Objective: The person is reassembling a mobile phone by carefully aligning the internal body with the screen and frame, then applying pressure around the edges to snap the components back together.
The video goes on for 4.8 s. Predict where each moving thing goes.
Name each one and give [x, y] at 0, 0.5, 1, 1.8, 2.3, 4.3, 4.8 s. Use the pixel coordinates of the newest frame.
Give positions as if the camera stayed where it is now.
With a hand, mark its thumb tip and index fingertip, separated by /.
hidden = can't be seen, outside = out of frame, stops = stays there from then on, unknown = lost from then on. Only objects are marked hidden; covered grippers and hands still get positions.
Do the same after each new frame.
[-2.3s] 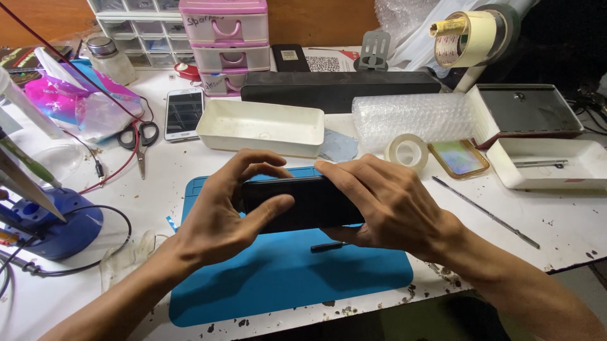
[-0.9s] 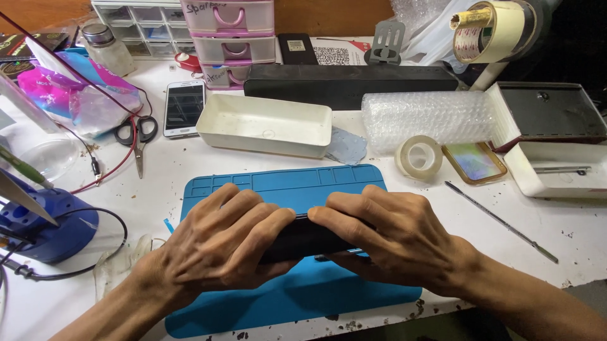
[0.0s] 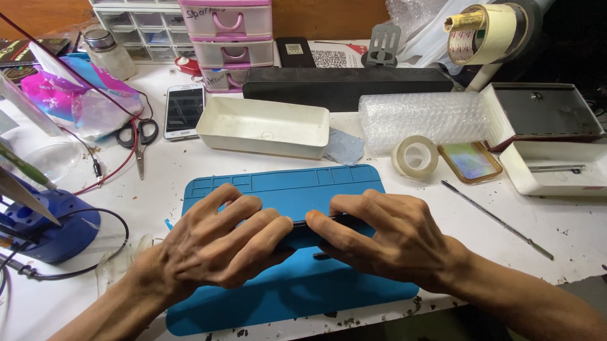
black Vivo smartphone: [302, 234] [303, 228] [306, 221] [311, 228] [299, 227] [285, 260] [281, 246]
left hand: [293, 233]/[285, 223] [286, 228]/[279, 223] [290, 228]/[282, 205] [291, 242]/[302, 223] [269, 192]/[272, 188] [270, 184]/[285, 196] [281, 203]/[298, 155]
right hand: [319, 249]/[312, 220] [326, 246]/[325, 215] [331, 231]/[330, 203] [332, 237]/[327, 219] [332, 233]/[327, 227] unknown

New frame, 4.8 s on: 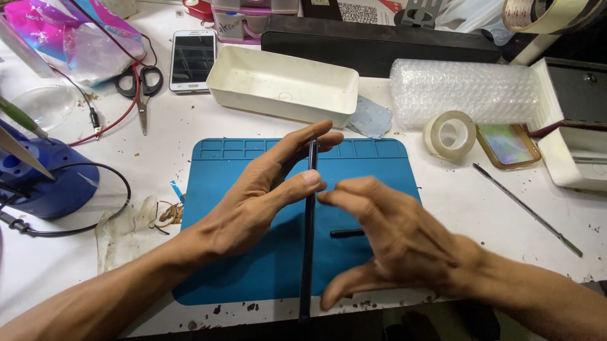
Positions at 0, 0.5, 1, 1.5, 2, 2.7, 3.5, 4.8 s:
black Vivo smartphone: [309, 227] [316, 211] [334, 202] [332, 207] [328, 205] [325, 202] [317, 175] [332, 143]
left hand: [316, 178]/[334, 121] [321, 242]/[353, 180] [308, 213]/[330, 193] [311, 215]/[328, 201] [309, 210]/[327, 198] [307, 206]/[320, 195] [289, 153]/[271, 185] [287, 152]/[296, 106]
right hand: [321, 299]/[329, 188] [357, 209]/[358, 189] [354, 213]/[347, 192] [351, 218]/[342, 200] [349, 215]/[352, 196] [349, 210]/[350, 186] [366, 178]/[354, 173] [380, 140]/[366, 146]

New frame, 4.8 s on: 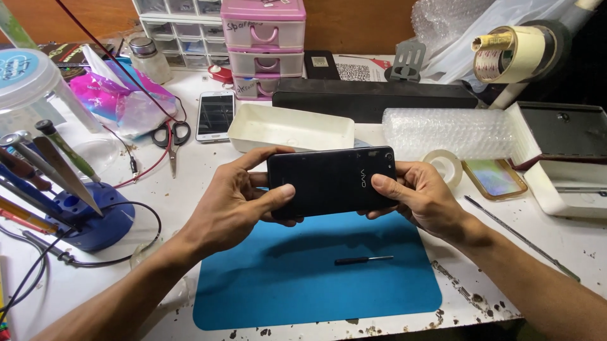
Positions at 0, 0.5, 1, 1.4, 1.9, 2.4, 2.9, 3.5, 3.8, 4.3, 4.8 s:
black Vivo smartphone: [331, 182] [333, 194] [345, 189] [360, 218] [343, 219] [330, 201] [330, 209] [334, 217] stops
left hand: [293, 190]/[300, 153] [295, 180]/[297, 175] [276, 178]/[301, 174] [313, 237]/[319, 217] [309, 233]/[332, 204] [307, 202]/[307, 186] [320, 237]/[320, 185] [326, 233]/[323, 203] [326, 231]/[323, 211] [319, 220]/[321, 229] [319, 214]/[269, 231]
right hand: [371, 178]/[361, 183] [371, 184]/[351, 169] [375, 176]/[352, 167] [369, 185]/[342, 183] [363, 182]/[338, 196] [369, 206]/[400, 233] [367, 190]/[395, 230] [356, 234]/[340, 202] [355, 228]/[336, 206] [354, 233]/[334, 206] [340, 225]/[347, 212]

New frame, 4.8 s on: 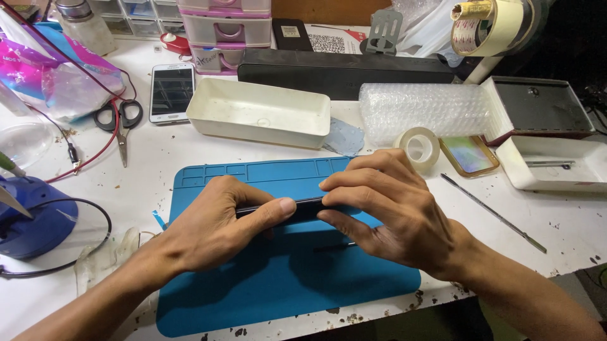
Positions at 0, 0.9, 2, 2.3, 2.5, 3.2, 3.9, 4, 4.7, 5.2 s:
black Vivo smartphone: [308, 208] [308, 203] [308, 208] [307, 209] [307, 209] [301, 197] [308, 220] [308, 221] [320, 212] [321, 233]
left hand: [295, 201]/[239, 224] [297, 199]/[241, 229] [282, 205]/[280, 220] [281, 205]/[269, 229] [283, 204]/[246, 234] [278, 222]/[290, 195] [284, 229]/[294, 218] [280, 229]/[289, 219] [276, 239]/[280, 225] [286, 189]/[287, 163]
right hand: [319, 214]/[326, 199] [323, 199]/[317, 198] [337, 215]/[341, 203] [341, 218]/[341, 207] [342, 214]/[340, 209] [344, 194]/[331, 179] [332, 207]/[319, 196] [333, 205]/[322, 195] [344, 193]/[329, 186] [341, 216]/[322, 199]

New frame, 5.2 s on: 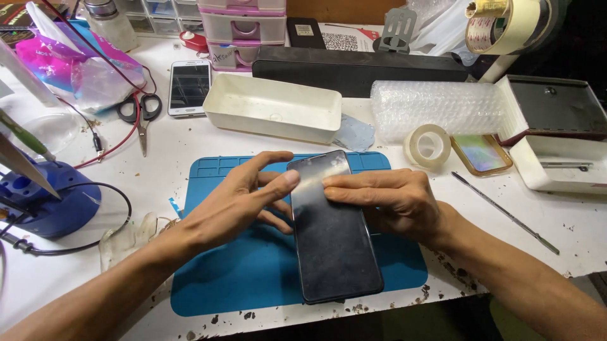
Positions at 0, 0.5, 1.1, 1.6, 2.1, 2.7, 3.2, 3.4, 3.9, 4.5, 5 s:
black Vivo smartphone: [332, 225] [318, 229] [310, 231] [312, 232] [310, 232] [304, 205] [293, 207] [290, 206] [264, 178] [256, 172] [258, 166]
left hand: [299, 181]/[299, 158] [300, 200]/[306, 163] [296, 191]/[304, 161] [299, 194]/[307, 161] [296, 194]/[306, 161] [282, 173]/[289, 135] [300, 198]/[284, 126] [302, 205]/[283, 127] [275, 166]/[243, 113] [272, 163]/[225, 105] [286, 169]/[218, 107]
right hand: [352, 210]/[333, 193] [345, 211]/[323, 207] [331, 195]/[333, 137] [312, 163]/[314, 161] [316, 146]/[309, 158] [327, 176]/[312, 138] [317, 176]/[299, 134] [313, 180]/[297, 134] [303, 228]/[279, 180] [302, 230]/[279, 175] [304, 222]/[282, 173]

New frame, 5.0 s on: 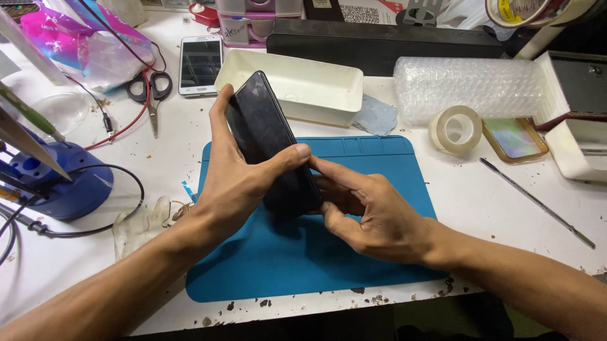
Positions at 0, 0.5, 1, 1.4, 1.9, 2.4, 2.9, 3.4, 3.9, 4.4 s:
black Vivo smartphone: [274, 147] [277, 150] [273, 142] [276, 144] [280, 144] [285, 147] [284, 146] [296, 151] [304, 158] [308, 159]
left hand: [305, 151]/[231, 82] [303, 147]/[239, 89] [305, 145]/[227, 77] [307, 148]/[228, 75] [312, 154]/[232, 66] [321, 164]/[243, 64] [325, 173]/[242, 54] [321, 190]/[254, 55] [332, 210]/[264, 77] [344, 207]/[264, 74]
right hand: [322, 208]/[300, 155] [326, 214]/[307, 154] [329, 205]/[310, 152] [337, 203]/[312, 153] [341, 210]/[313, 154] [341, 216]/[305, 177] [341, 214]/[314, 189] [346, 210]/[313, 188] [343, 207]/[310, 177] [347, 204]/[313, 177]

